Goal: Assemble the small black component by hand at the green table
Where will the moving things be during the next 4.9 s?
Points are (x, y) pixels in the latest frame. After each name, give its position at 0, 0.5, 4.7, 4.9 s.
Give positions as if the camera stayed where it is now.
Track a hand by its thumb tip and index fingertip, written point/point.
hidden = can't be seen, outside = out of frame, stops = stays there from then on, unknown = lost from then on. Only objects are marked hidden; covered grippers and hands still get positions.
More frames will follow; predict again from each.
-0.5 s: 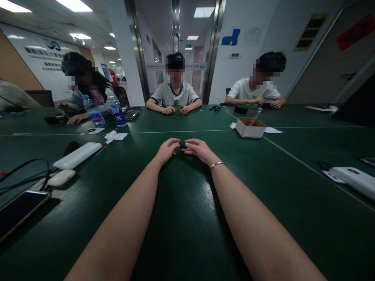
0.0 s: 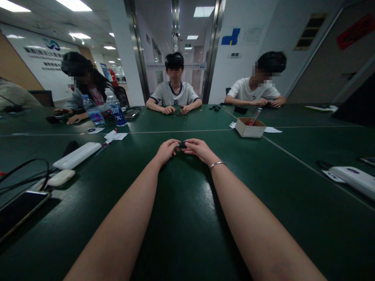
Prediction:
right hand: (185, 145)/(185, 142) (185, 145)/(184, 142) (241, 155)/(231, 143) (188, 149)/(188, 142)

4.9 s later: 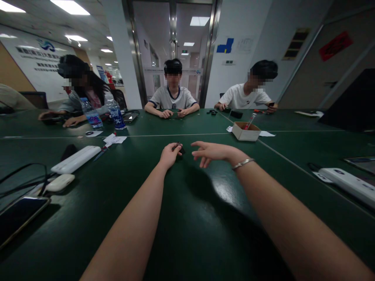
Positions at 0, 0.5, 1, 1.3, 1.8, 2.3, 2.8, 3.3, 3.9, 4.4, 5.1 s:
left hand: (180, 146)/(182, 145) (177, 144)/(177, 141) (179, 145)/(178, 143) (181, 146)/(180, 144) (184, 146)/(180, 148) (182, 144)/(180, 151) (180, 143)/(179, 155) (178, 142)/(178, 154) (184, 151)/(179, 149) (181, 145)/(179, 144) (180, 145)/(180, 144)
right hand: (189, 152)/(189, 146) (179, 149)/(179, 145) (184, 139)/(189, 142) (185, 139)/(188, 142) (184, 142)/(187, 143) (184, 144)/(187, 144) (183, 145)/(186, 144) (184, 146)/(185, 142) (183, 143)/(188, 145) stops

